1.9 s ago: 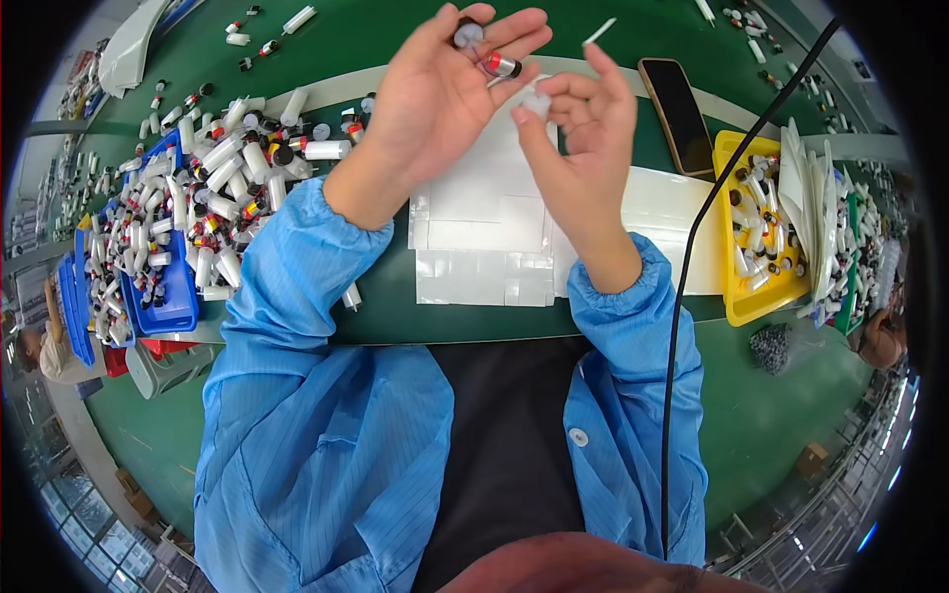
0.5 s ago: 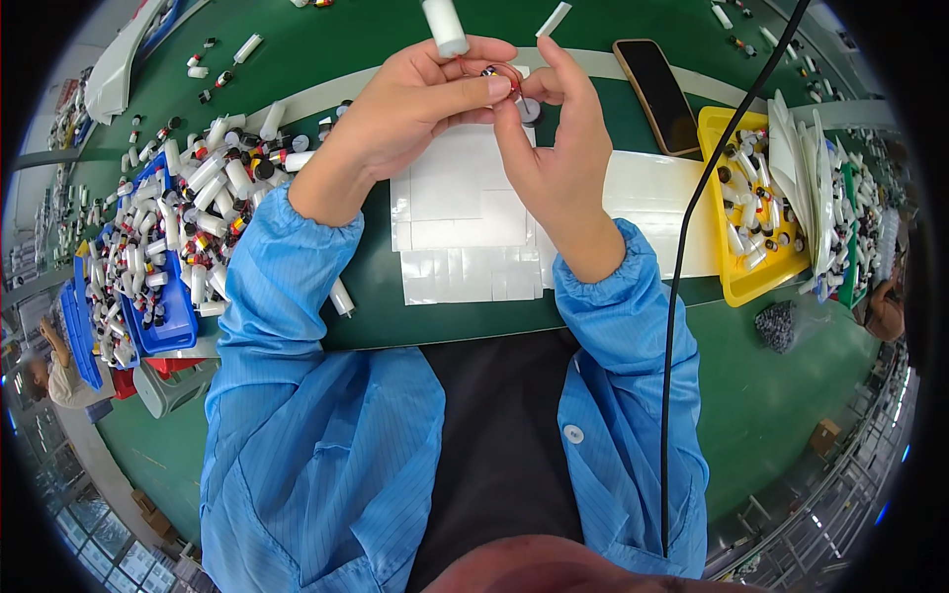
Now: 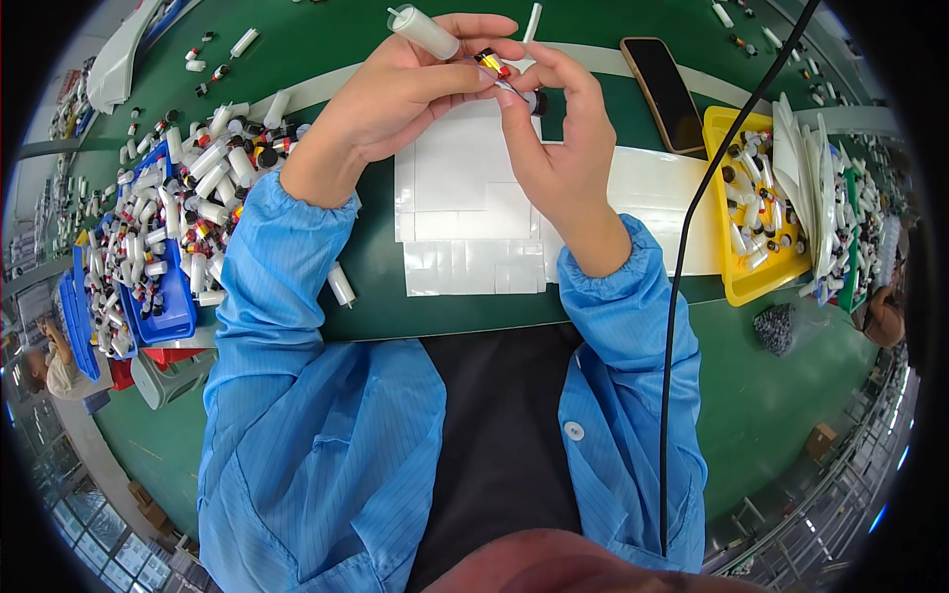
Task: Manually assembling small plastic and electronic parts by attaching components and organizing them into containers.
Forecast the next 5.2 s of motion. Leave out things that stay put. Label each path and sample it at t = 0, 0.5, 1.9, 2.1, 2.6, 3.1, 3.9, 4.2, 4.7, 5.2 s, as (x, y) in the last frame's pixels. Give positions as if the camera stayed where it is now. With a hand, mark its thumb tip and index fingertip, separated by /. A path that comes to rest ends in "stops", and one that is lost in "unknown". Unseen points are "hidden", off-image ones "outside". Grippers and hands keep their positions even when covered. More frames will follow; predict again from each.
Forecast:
white tube with wired battery and cap: (442, 42) (441, 42) (544, 51) (527, 41) (532, 47) (548, 52) (554, 35) (555, 42) (446, 8) hidden
small white adhesive strip: (532, 22) (544, 26) (666, 39) (589, 37) (528, 71) (523, 80) (529, 72) (527, 76) hidden hidden
left hand: (489, 70)/(508, 28) (495, 70)/(505, 27) (527, 84)/(544, 29) (515, 69)/(526, 12) (514, 82)/(533, 20) (519, 87)/(539, 28) (521, 66)/(541, 22) (502, 69)/(534, 31) (396, 32)/(404, 11) (211, 19)/(185, 23)
right hand: (508, 95)/(528, 50) (528, 87)/(548, 52) (641, 58)/(670, 42) (619, 63)/(611, 53) (559, 78)/(546, 76) (551, 83)/(547, 77) (548, 68)/(552, 46) (549, 74)/(515, 59) (561, 86)/(552, 88) (509, 116)/(520, 112)

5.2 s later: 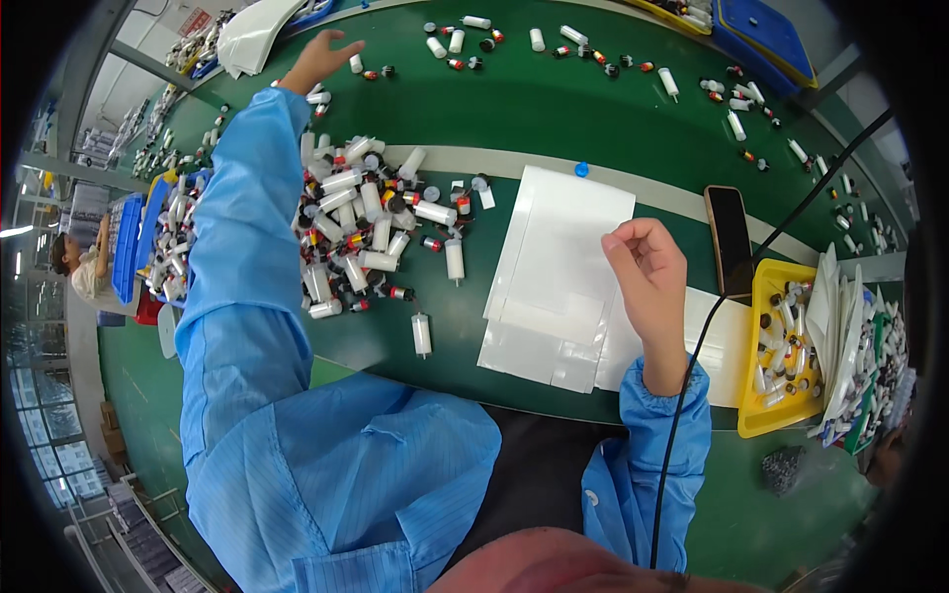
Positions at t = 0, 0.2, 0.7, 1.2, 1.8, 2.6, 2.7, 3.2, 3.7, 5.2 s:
handful of white tubes with wired parts: (452, 44) (452, 44) (459, 46) (473, 79) (339, 189) hidden hidden hidden hidden hidden
small bunch of white tubes with wired parts: hidden hidden hidden hidden (505, 61) (532, 37) (530, 39) (374, 132) hidden hidden
white tube with wired battery and cap: hidden hidden hidden hidden hidden (607, 65) (607, 65) (607, 65) (607, 65) (577, 127)
left hand: (365, 42)/(337, 32) (397, 45)/(362, 46) (483, 43)/(458, 21) (502, 79)/(501, 71) (338, 207)/(345, 169) (519, 51)/(539, 14) (518, 49)/(538, 33) (335, 124)/(354, 110) (484, 53)/(519, 23) (584, 133)/(617, 126)
right hand: (606, 242)/(615, 240) (608, 238)/(615, 241) (592, 248)/(602, 245) (579, 255)/(588, 255) (570, 270)/(575, 268) (576, 306)/(585, 286) (571, 308)/(582, 290) (585, 317)/(580, 292) (591, 323)/(586, 305) (596, 226)/(650, 193)

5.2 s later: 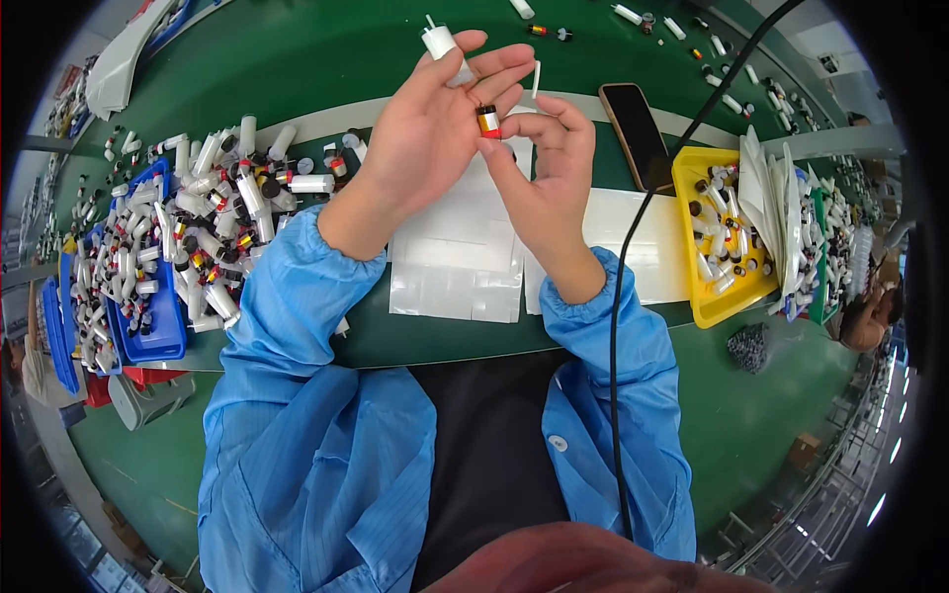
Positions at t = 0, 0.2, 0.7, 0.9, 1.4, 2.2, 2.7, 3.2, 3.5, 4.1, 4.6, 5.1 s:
white tube with wired battery and cap: (449, 58) (484, 62) (456, 87) (458, 89) (462, 98) (461, 94) (467, 109) (468, 110) (460, 99) hidden hidden hidden
small white adhesive strip: (535, 79) (548, 94) (554, 88) (553, 90) (563, 96) (549, 106) (525, 130) (518, 129) (524, 133) hidden hidden hidden
white tube with wired battery and cap: hidden hidden hidden hidden hidden hidden hidden hidden hidden (428, 8) (475, 2) (497, 54)
small white adhesive strip: hidden hidden hidden hidden hidden hidden hidden hidden hidden hidden (509, 220) (545, 83)
left hand: (447, 52)/(485, 39) (497, 93)/(515, 78) (503, 110)/(514, 66) (508, 116)/(518, 70) (507, 124)/(518, 89) (506, 118)/(522, 87) (507, 133)/(526, 110) (511, 136)/(527, 113) (514, 131)/(534, 113) (385, 9)/(370, 9) outside/(486, 5) (466, 69)/(524, 81)
right hand: (483, 147)/(536, 99) (508, 145)/(550, 110) (514, 135)/(557, 108) (519, 134)/(561, 107) (527, 134)/(570, 112) (543, 127)/(570, 107) (545, 133)/(542, 125) (535, 129)/(536, 122) (536, 124)/(523, 116) (499, 246)/(506, 230) (504, 229)/(520, 203) (498, 136)/(551, 95)

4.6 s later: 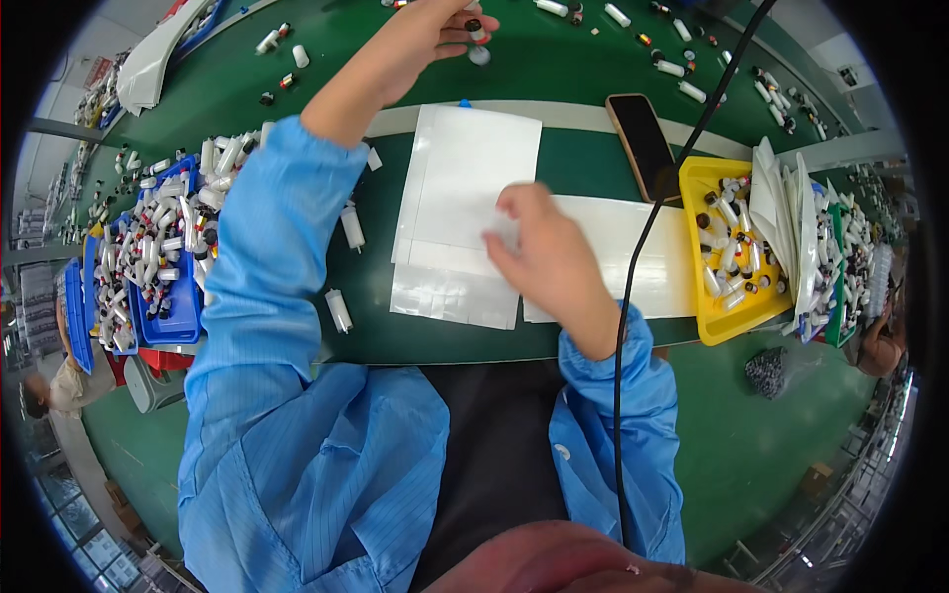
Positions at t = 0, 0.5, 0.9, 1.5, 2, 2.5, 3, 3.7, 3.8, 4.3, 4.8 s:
white tube with wired battery and cap: (472, 15) (485, 64) (476, 68) (468, 80) (489, 93) (482, 116) (353, 16) hidden hidden hidden hidden
small white adhesive strip: (506, 227) (534, 91) (542, 85) (549, 109) (510, 138) (521, 142) hidden hidden hidden hidden hidden
white tube with wired battery and cap: hidden hidden hidden hidden hidden hidden hidden hidden hidden (472, 98) (454, 133)
left hand: (470, 5)/(483, 17) (456, 80)/(512, 90) (494, 118)/(512, 82) (491, 115)/(508, 92) (500, 134)/(514, 109) (511, 151)/(532, 126) (345, 33)/(346, 8) outside outside (423, 11)/(469, 53) (444, 106)/(468, 138)
right hand: (501, 235)/(516, 210) (490, 144)/(541, 102) (520, 136)/(545, 100) (554, 130)/(561, 112) (527, 142)/(523, 133) (528, 143)/(541, 110) (525, 130)/(521, 125) (513, 268)/(511, 246) (515, 259)/(518, 239) (515, 241)/(518, 235) (521, 243)/(525, 223)

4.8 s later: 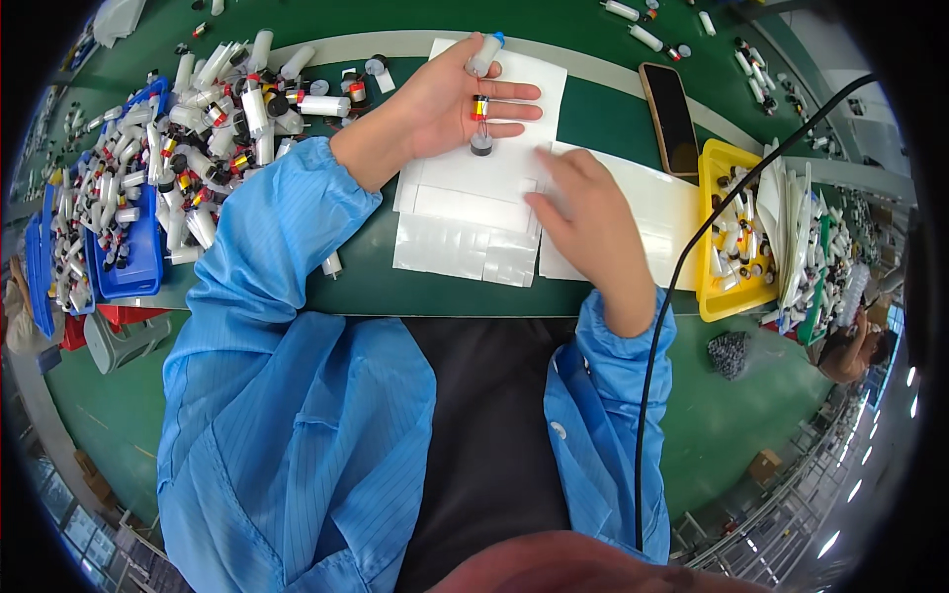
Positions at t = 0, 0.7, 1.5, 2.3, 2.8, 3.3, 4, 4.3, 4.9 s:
white tube with wired battery and cap: (483, 65) (487, 67) (493, 28) (476, 32) (489, 43) (491, 51) (474, 46) outside hidden
small white adhesive strip: hidden (566, 175) (598, 32) (573, 38) (534, 83) (529, 84) (536, 80) hidden hidden
left hand: (477, 34)/(498, 73) (481, 40)/(506, 80) (521, 73)/(539, 49) (510, 58)/(522, 48) (518, 75)/(538, 64) (521, 82)/(535, 71) (525, 75)/(543, 46) outside outside
right hand: (543, 192)/(549, 173) (580, 185)/(581, 178) (526, 93)/(590, 52) (547, 84)/(581, 52) (548, 87)/(550, 79) (547, 84)/(547, 80) (560, 73)/(554, 64) (549, 90)/(553, 87) (456, 211)/(445, 185)

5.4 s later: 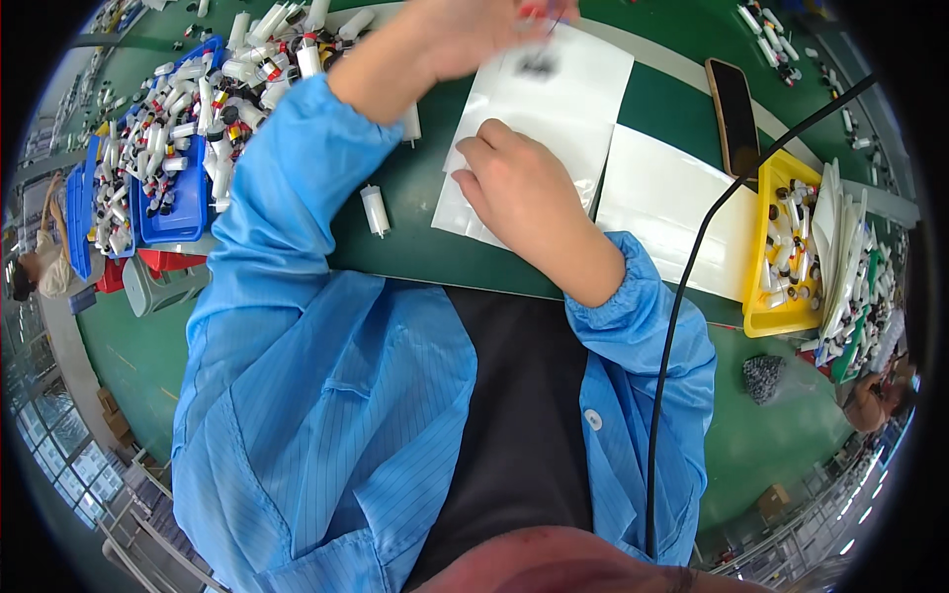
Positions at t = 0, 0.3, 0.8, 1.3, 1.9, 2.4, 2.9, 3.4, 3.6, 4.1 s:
white tube with wired battery and cap: (537, 15) (504, 25) (501, 22) outside outside (560, 0) (551, 15) (543, 25) (539, 34) hidden
small white adhesive strip: hidden hidden (435, 274) (644, 1) (637, 13) (605, 40) (586, 46) (594, 45) (604, 57) hidden
left hand: outside outside/(541, 17) outside/(536, 20) (557, 5)/(599, 7) (576, 24)/(587, 4) (582, 27)/(597, 15) (591, 49)/(606, 31) (593, 44)/(612, 27) (586, 51)/(616, 26) outside
right hand: (467, 179)/(471, 160) (466, 174)/(469, 157) (463, 265)/(456, 254) (566, 60)/(628, 16) (587, 57)/(639, 23) (632, 57)/(624, 42) (610, 47)/(605, 42) (615, 48)/(625, 33) (627, 46)/(605, 27) (489, 192)/(486, 180)

